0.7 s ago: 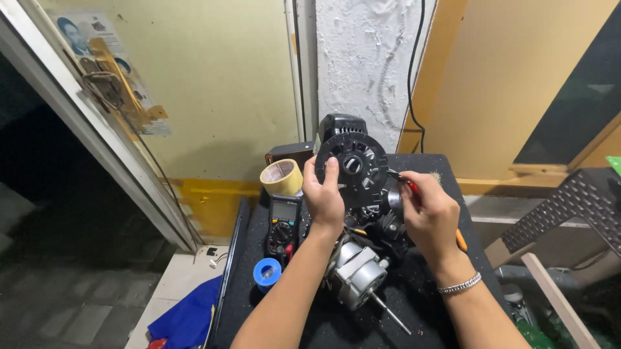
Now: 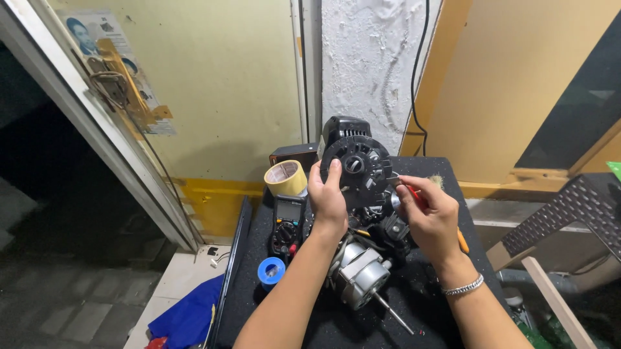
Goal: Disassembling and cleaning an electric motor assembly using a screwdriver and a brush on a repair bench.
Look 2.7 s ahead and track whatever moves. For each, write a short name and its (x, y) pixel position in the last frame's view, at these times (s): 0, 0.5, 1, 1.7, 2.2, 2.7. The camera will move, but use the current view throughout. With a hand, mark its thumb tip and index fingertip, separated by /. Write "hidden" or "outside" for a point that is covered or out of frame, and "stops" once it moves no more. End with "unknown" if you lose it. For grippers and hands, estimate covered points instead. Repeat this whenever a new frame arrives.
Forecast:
red-handled hand tool: (411, 190) (410, 192) (411, 189) (403, 193) (394, 199) (392, 200)
right hand: (399, 187)/(398, 178) (396, 188)/(394, 181) (399, 185)/(399, 175) (396, 194)/(391, 187) (389, 197)/(385, 190) (390, 196)/(384, 189)

